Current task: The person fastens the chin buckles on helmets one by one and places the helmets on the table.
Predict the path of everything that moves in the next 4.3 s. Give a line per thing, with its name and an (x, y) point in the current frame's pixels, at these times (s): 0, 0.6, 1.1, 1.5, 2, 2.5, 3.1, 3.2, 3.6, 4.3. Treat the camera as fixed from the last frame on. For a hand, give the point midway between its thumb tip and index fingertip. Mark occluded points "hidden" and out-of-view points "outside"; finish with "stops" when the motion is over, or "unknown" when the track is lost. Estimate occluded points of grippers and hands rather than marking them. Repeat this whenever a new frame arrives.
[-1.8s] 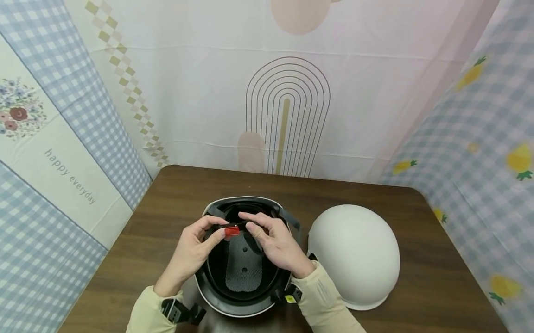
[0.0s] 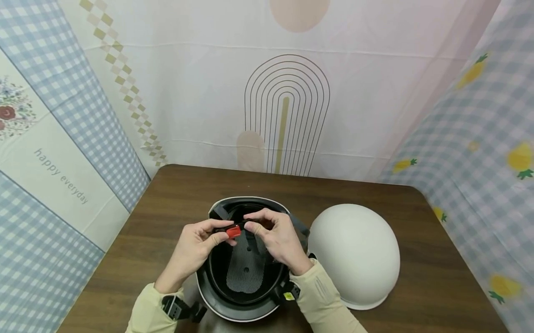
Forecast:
left hand: (234, 229) (236, 228) (237, 229) (237, 227) (236, 230) (223, 227) (223, 236) (224, 237) (225, 241) (228, 244)
right hand: (246, 220) (243, 222) (244, 223) (255, 215) (285, 215) (292, 220) (293, 219) (293, 220) (291, 220) (289, 220)

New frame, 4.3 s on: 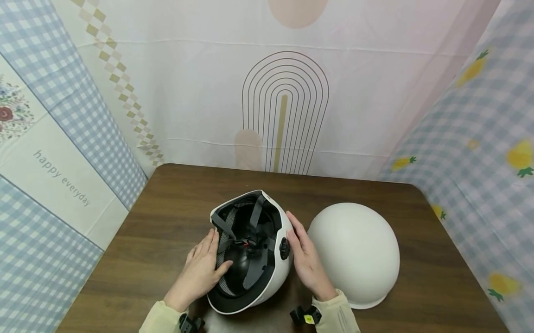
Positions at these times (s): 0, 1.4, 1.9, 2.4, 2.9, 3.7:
left hand: (227, 245) (224, 248) (225, 251) (228, 256) (232, 257) (232, 259)

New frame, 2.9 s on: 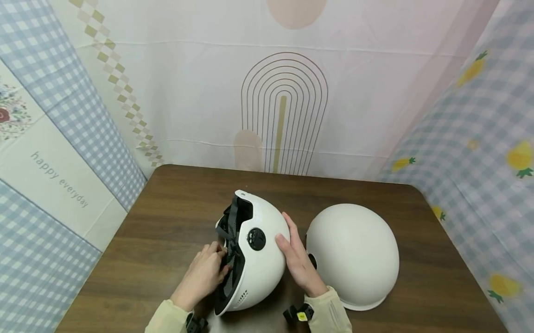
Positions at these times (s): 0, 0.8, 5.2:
white helmet with chin strap: (251, 251) (252, 247) (225, 252)
right hand: (282, 223) (280, 224) (241, 221)

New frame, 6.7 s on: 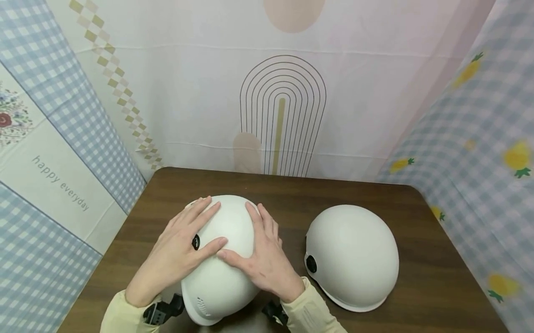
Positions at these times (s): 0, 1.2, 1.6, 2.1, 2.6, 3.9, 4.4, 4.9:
right hand: (236, 225) (254, 229) (260, 228) (262, 229) unknown

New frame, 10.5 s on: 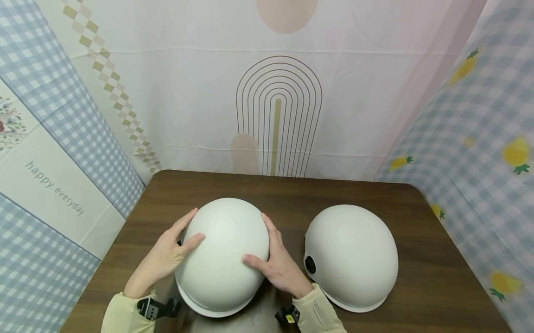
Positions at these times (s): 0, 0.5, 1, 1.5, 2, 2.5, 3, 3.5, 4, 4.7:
right hand: (256, 233) (255, 234) (254, 235) (252, 236) (251, 237) (249, 238) (249, 238) stops

